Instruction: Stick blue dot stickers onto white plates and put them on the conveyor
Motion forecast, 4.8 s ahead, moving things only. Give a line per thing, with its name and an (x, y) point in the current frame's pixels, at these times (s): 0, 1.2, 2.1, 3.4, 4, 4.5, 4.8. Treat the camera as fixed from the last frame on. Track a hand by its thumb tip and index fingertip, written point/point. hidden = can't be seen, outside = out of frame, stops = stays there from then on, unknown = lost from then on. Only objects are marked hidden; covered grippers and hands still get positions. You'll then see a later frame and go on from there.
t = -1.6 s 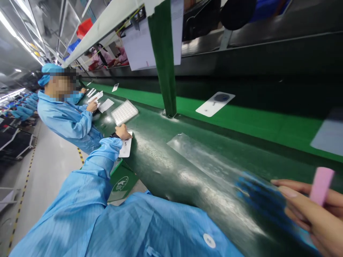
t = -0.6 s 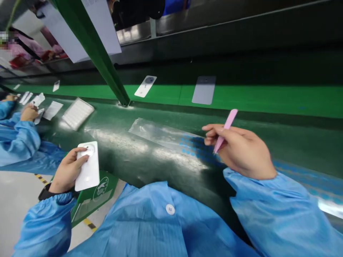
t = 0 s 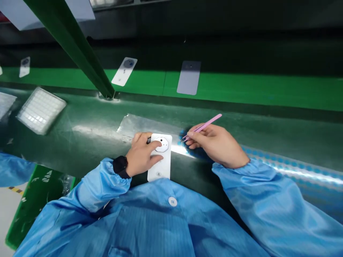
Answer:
pink tweezers: (202, 127) (192, 128) (190, 133) (188, 133) (195, 133) stops
left hand: (160, 157)/(160, 147) (163, 161)/(160, 154) (163, 160)/(161, 154) (163, 160)/(168, 152) stops
right hand: (181, 133)/(186, 135) (174, 131)/(179, 138) (174, 137)/(175, 143) (173, 137)/(174, 143) (175, 135)/(178, 140) stops

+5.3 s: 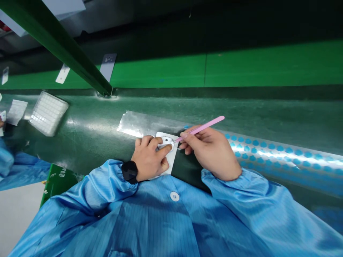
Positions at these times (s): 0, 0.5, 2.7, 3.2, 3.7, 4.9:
pink tweezers: (199, 128) (198, 129) hidden (223, 126) (211, 120) (211, 115)
white plate: (166, 153) (165, 154) (90, 45) stops
white plate: (108, 67) (108, 67) (56, 77) (144, 151) (158, 156) (160, 152)
left hand: (164, 157)/(171, 147) (163, 155)/(171, 147) (52, 86)/(52, 80) (137, 161)/(141, 154) (152, 163)/(152, 153) (163, 151)/(162, 142)

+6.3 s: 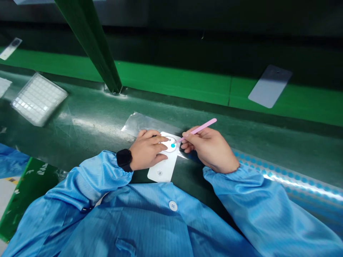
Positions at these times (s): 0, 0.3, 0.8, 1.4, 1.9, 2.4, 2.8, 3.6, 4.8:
pink tweezers: (197, 130) (197, 131) (197, 130) (197, 130) (205, 131) (205, 131) (204, 131) (205, 131) (233, 133)
white plate: (165, 157) (165, 157) (166, 157) (167, 157) (168, 157) (169, 158) (168, 157) (169, 157) (162, 141)
blue dot sticker: (173, 146) (173, 145) (173, 145) hidden hidden (173, 145) (172, 145) hidden (165, 122)
left hand: (166, 157)/(165, 151) (166, 157)/(166, 150) (165, 155)/(169, 150) (165, 156)/(172, 147) (164, 156)/(171, 145) (164, 156)/(172, 147) (164, 155)/(171, 148) (163, 154)/(172, 146) (162, 127)/(166, 116)
right hand: (177, 133)/(182, 139) (177, 133)/(182, 138) (177, 133)/(181, 138) (178, 133)/(182, 138) (187, 132)/(188, 136) (188, 132)/(187, 136) (188, 131)/(187, 136) (188, 132)/(188, 135) (218, 134)/(211, 139)

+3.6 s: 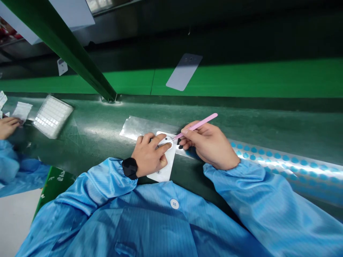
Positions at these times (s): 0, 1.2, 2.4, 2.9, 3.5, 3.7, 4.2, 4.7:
pink tweezers: (196, 126) (219, 126) (224, 132) (219, 118) (214, 118) (216, 119) (191, 129) (191, 133)
white plate: (163, 156) (153, 141) (105, 56) stops
white plate: (184, 72) (184, 72) (162, 129) (160, 160) (163, 161) stops
blue dot sticker: hidden hidden hidden hidden (188, 134) (187, 135) (167, 146) (168, 147)
left hand: (162, 154)/(171, 145) (157, 128)/(159, 116) (153, 119)/(155, 114) (159, 155)/(157, 144) (168, 157)/(167, 147) (169, 158)/(168, 147) stops
right hand: (178, 130)/(182, 133) (203, 129)/(201, 134) (212, 136)/(206, 139) (194, 123)/(200, 126) (194, 123)/(198, 126) (195, 121)/(201, 125) (171, 133)/(178, 137) (172, 135)/(177, 140)

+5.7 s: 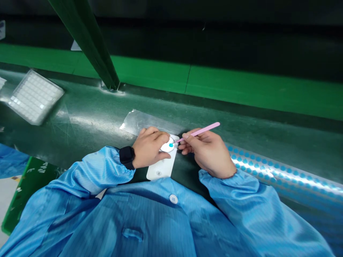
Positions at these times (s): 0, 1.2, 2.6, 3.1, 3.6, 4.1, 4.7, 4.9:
pink tweezers: (198, 133) (197, 133) (191, 161) (185, 165) (186, 165) (202, 156) (206, 147) (223, 140)
blue dot sticker: (171, 145) (172, 145) (171, 144) (171, 145) (171, 145) (176, 137) stops
right hand: (178, 133)/(182, 138) (177, 134)/(181, 138) (178, 153)/(174, 153) (175, 155)/(169, 154) (174, 156)/(168, 155) (184, 150)/(183, 151) (185, 143)/(186, 143) (197, 134)/(197, 136)

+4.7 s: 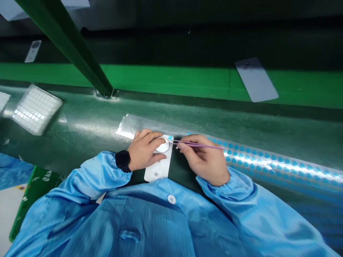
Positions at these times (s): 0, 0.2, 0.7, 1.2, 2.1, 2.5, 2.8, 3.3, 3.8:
pink tweezers: (198, 145) (213, 137) (239, 120) (214, 137) (216, 133) (214, 133) (218, 132) (214, 132) (220, 123)
white plate: (159, 159) (159, 158) (158, 156) (152, 155) (130, 66) stops
white plate: (256, 80) (256, 80) (256, 80) (256, 80) (221, 73) (214, 69) (187, 66) (144, 182) (143, 170)
left hand: (165, 156)/(164, 142) (165, 156)/(163, 143) (163, 160)/(160, 142) (158, 157)/(160, 139) (204, 75)/(200, 51) (194, 70)/(194, 50) (160, 60)/(172, 41) (159, 146)/(161, 136) (161, 160)/(162, 145)
right hand: (179, 142)/(180, 143) (189, 133)/(190, 135) (224, 115)/(212, 120) (204, 135)/(196, 138) (216, 128)/(197, 134) (214, 127)/(196, 133) (216, 126)/(199, 132) (214, 126)/(203, 132) (198, 123)/(201, 126)

